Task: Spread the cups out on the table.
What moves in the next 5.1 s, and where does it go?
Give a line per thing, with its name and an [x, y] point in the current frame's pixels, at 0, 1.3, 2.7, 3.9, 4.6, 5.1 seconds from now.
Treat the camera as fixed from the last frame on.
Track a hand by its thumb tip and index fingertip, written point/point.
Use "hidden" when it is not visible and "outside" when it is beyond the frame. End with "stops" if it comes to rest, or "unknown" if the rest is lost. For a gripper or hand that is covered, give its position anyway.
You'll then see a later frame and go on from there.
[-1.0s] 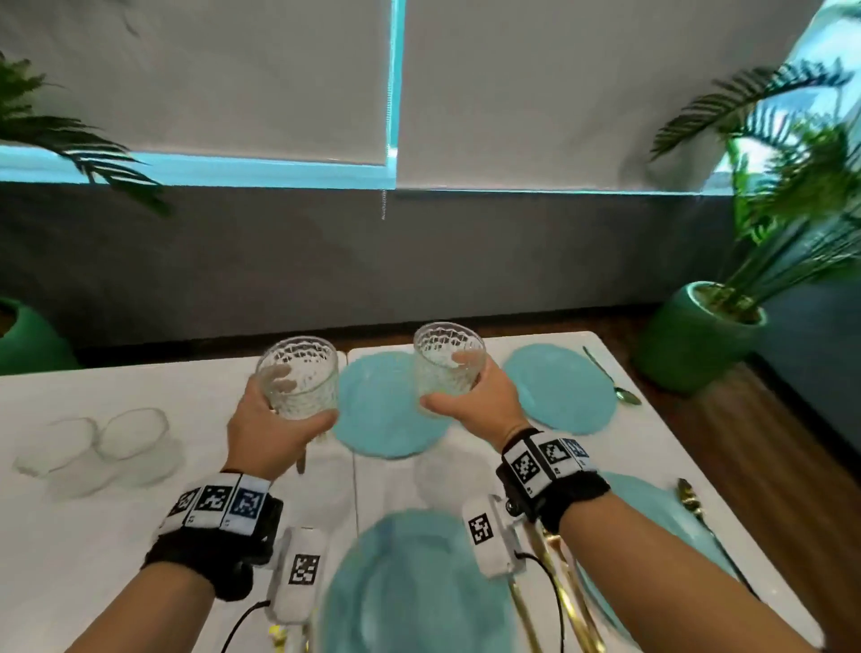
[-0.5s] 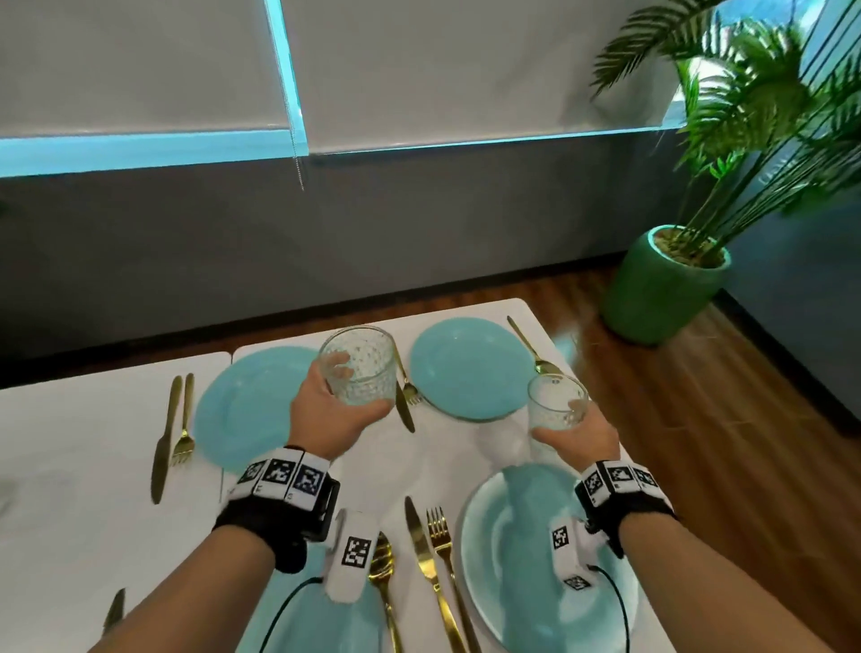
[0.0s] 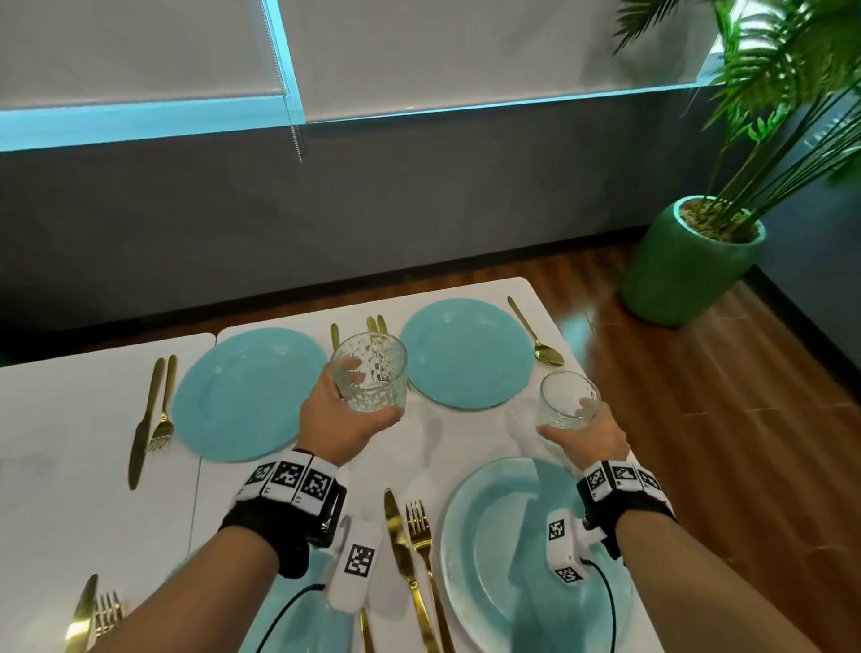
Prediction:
clear textured glass cup: [370, 374] [426, 421] hidden hidden [433, 436] [433, 436]
clear textured glass cup: outside outside outside outside outside [49, 481]
clear textured glass cup: outside outside outside outside [50, 469] [323, 459]
left hand: [400, 408]/[355, 359] [435, 478]/[397, 399] [103, 475]/[95, 461] outside outside [91, 511]/[48, 470]
right hand: [538, 429]/[580, 405] [410, 462]/[431, 405] [180, 444]/[218, 379] outside [17, 506]/[75, 448] [298, 481]/[343, 438]

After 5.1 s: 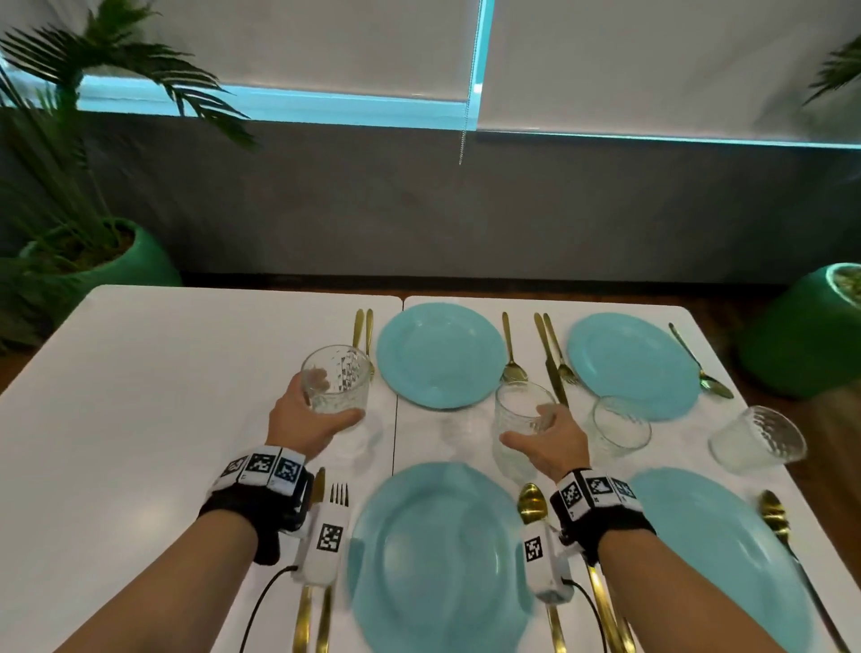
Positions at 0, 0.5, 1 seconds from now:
clear textured glass cup: [336, 382] [357, 388] [356, 400]
left hand: [359, 414]/[323, 375] [376, 419]/[342, 382] [379, 432]/[342, 393]
right hand: [502, 437]/[535, 412] [503, 447]/[542, 419] [518, 469]/[571, 439]

